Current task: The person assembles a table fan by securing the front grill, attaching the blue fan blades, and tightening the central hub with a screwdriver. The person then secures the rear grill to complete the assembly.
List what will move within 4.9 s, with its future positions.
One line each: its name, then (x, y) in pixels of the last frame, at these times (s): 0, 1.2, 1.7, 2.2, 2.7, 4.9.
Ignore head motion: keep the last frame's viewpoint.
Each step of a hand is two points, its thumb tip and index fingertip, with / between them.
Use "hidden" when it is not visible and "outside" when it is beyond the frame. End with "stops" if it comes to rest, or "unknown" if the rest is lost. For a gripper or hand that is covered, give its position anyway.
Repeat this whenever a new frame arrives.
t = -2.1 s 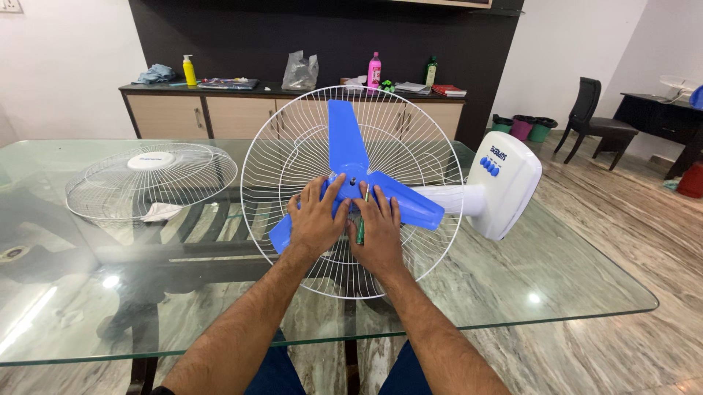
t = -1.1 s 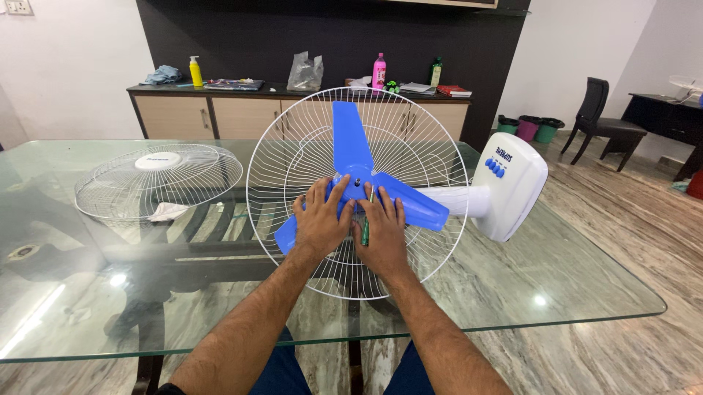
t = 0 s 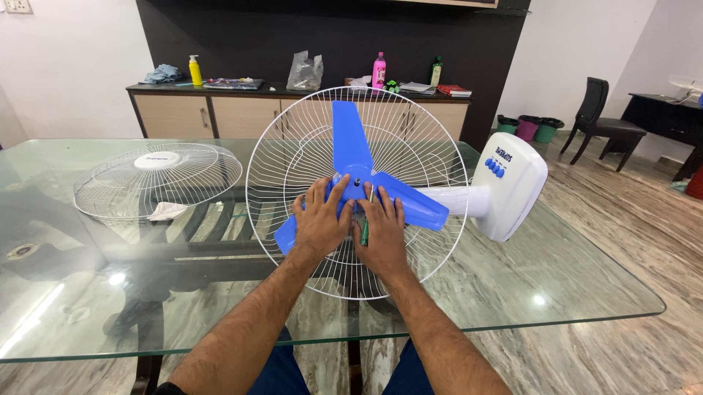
green-handled screwdriver: (365, 227) (376, 225) (381, 222) (377, 223) (361, 223) (352, 219)
left hand: (351, 205)/(344, 178) (356, 207)/(348, 179) (358, 206)/(347, 178) (360, 218)/(369, 198) (349, 217)/(359, 202) (343, 215)/(353, 200)
right hand: (354, 226)/(360, 200) (364, 216)/(368, 198) (368, 212)/(370, 199) (364, 217)/(369, 207) (359, 248)/(372, 207) unknown

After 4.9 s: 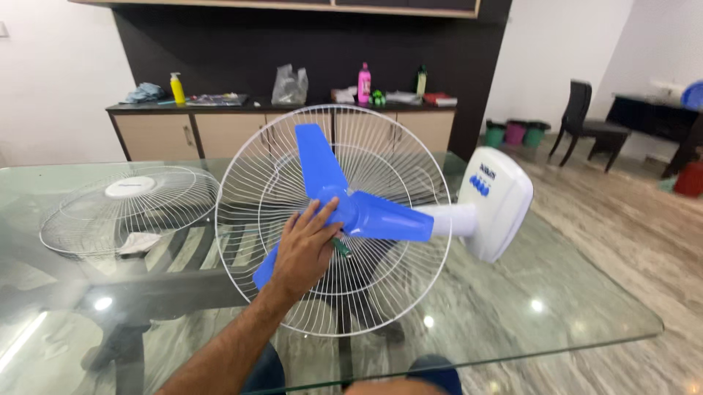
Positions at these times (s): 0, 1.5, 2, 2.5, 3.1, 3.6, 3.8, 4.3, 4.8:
blue three-blade fan propeller: (333, 205) (337, 210) (329, 215) (321, 217) (306, 214) (311, 215) (310, 216) (311, 215) (319, 214)
green-handled screwdriver: (339, 246) (299, 205) (296, 212) (280, 221) (276, 212) (305, 213) (301, 206) (378, 212) (367, 244)
blue round hub cap nut: hidden (351, 193) (336, 209) (324, 207) (306, 205) (306, 211) (307, 210) (309, 210) (321, 209)
white table fan body with rear grill: (383, 219) (383, 219) (383, 219) (379, 229) (375, 240) stops
left hand: (329, 241)/(340, 225) (304, 214)/(301, 233) (300, 219)/(299, 242) (286, 231)/(284, 249) (305, 218)/(281, 227) (327, 220)/(307, 200) (320, 223)/(308, 201) (323, 223)/(305, 201) (325, 222)/(316, 196)

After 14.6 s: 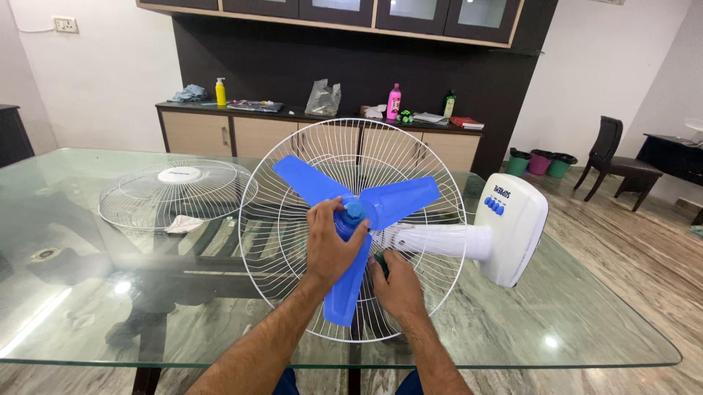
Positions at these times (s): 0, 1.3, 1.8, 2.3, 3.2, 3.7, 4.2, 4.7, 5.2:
green-handled screwdriver: (380, 259) (380, 260) (380, 259) (380, 260) (380, 262) (376, 267) (379, 270) (374, 235) (359, 225)
left hand: (362, 226)/(342, 203) (359, 225)/(346, 203) (361, 226)/(345, 201) (360, 227)/(343, 202) (358, 236)/(334, 201) (345, 239)/(313, 208) (354, 247)/(320, 209) (362, 257)/(334, 211) (360, 260)/(334, 212)
right hand: (370, 259)/(380, 272) (371, 260)/(379, 272) (371, 260)/(378, 272) (370, 261)/(379, 272) (373, 264)/(380, 271) (369, 272)/(372, 281) (371, 268)/(376, 280) (355, 233)/(371, 228) (345, 225)/(358, 207)

